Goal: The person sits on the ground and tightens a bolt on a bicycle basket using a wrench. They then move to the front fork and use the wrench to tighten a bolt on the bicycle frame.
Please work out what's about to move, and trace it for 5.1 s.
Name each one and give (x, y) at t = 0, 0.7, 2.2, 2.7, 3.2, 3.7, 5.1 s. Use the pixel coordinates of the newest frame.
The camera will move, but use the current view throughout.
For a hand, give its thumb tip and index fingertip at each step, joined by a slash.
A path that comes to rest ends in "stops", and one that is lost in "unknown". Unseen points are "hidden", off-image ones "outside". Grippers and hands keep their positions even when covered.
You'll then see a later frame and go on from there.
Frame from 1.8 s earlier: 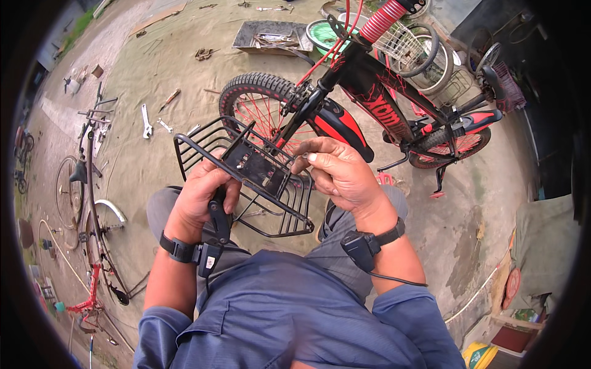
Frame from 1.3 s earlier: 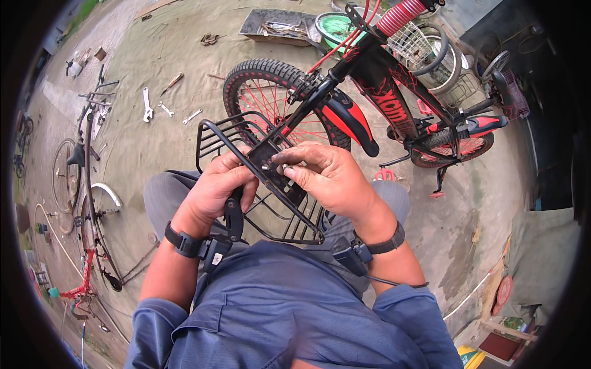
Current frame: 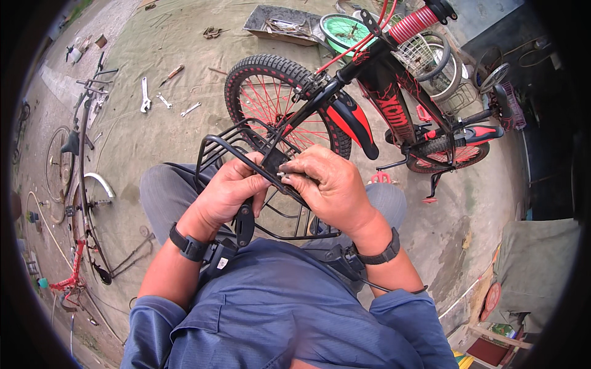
black slotted mounting bracket: (244, 223) (247, 228) (249, 227) (247, 225) (244, 224) (248, 211) (244, 224)
small silver bolt with nut: (281, 174) (282, 174) (285, 176) (281, 173) (278, 169) (278, 138) hidden
left hand: (270, 176)/(275, 178) (273, 176)/(285, 174) (277, 181)/(280, 178) (273, 178)/(277, 175) (269, 176)/(273, 171) (266, 157)/(273, 157) (265, 179)/(267, 177)
right hand: (288, 180)/(290, 169) (292, 180)/(292, 169) (298, 188)/(300, 178) (299, 195)/(296, 172) (304, 217)/(312, 173) (317, 180)/(312, 158) (323, 170)/(315, 154)

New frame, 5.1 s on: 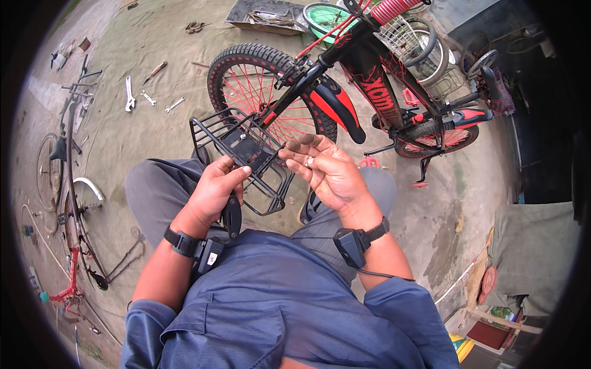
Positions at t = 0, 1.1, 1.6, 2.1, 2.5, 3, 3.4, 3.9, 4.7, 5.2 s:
black wire bicycle basket: (245, 159) (246, 179) (246, 180) (254, 186) (265, 190) (265, 184) stops
black slotted mounting bracket: (232, 215) (244, 215) stops
small silver bolt with nut: (307, 161) (267, 178) (260, 194) (260, 192) stops
left hand: (250, 167)/(252, 166) (255, 184)/(255, 186) (254, 185)/(253, 186) (256, 190)/(255, 189) (262, 194)/(259, 190) (260, 189)/(257, 186) stops
right hand: (309, 155)/(299, 139) (274, 173)/(269, 173) (260, 192)/(258, 192) (260, 189)/(259, 192) (263, 185)/(262, 190) stops

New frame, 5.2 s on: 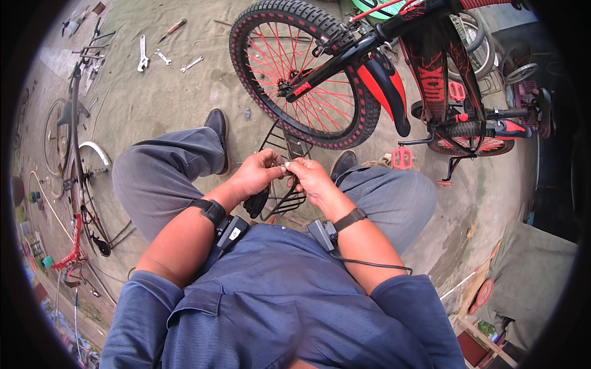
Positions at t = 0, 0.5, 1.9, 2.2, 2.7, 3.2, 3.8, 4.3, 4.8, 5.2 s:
black wire bicycle basket: (284, 164) (284, 163) (282, 162) (283, 162) (284, 161) (286, 157) (281, 163) (272, 155) (281, 151) (277, 156)
black slotted mounting bracket: (257, 201) (258, 200) (259, 200) (258, 200) (256, 199) (257, 195) (259, 190) (261, 192) (249, 189) (249, 189)
left hand: (285, 166)/(282, 168) (283, 163)/(281, 163) (283, 164)/(282, 167) (284, 163)/(282, 166) (280, 162)/(279, 168) (273, 157)/(274, 160) (268, 149)/(271, 150) (271, 154)/(276, 153) (258, 150)/(259, 153) (261, 149)/(254, 154)
right hand: (287, 162)/(286, 168) (287, 161)/(288, 167) (290, 161)/(288, 166) (289, 162)/(287, 166) (287, 162)/(285, 166) (287, 164)/(284, 165) (280, 178)/(274, 176) (276, 182)/(268, 181) (269, 177)/(262, 177) (267, 185)/(261, 183)

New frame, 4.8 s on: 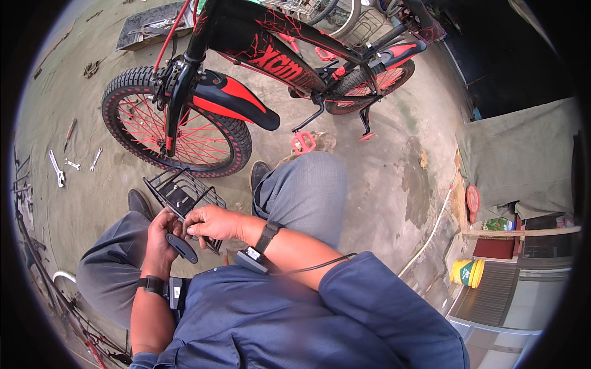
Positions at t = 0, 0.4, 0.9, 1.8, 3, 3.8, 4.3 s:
black wire bicycle basket: (187, 203) (188, 208) (176, 199) (185, 208) stops
left hand: (171, 212)/(172, 214) (173, 209)/(170, 217) (177, 212)/(175, 216) (186, 219)/(184, 222) (187, 220)/(187, 222) (182, 215)/(182, 223) (182, 215)/(182, 223)
right hand: (188, 231)/(184, 233) (192, 237)/(187, 239) (192, 215)/(190, 210) (192, 222)/(191, 215) stops

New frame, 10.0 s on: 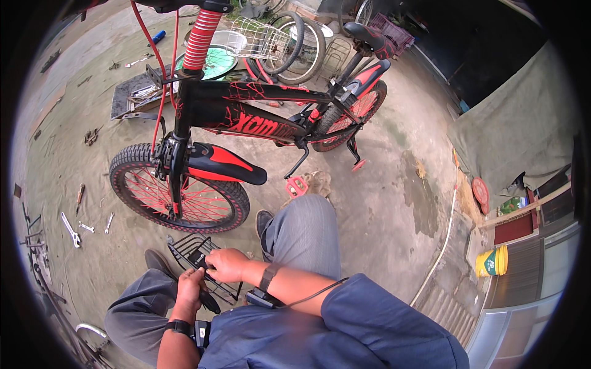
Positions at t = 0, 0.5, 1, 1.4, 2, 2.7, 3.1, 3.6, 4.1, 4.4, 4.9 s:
left hand: (202, 268)/(202, 275) (201, 268)/(202, 275) (201, 268)/(202, 275) (201, 268)/(202, 274) (203, 266)/(206, 271) (204, 265)/(206, 272) (205, 265)/(207, 271) (205, 264)/(206, 272) (206, 264)/(208, 271) (206, 264)/(209, 270) (207, 265)/(209, 266)

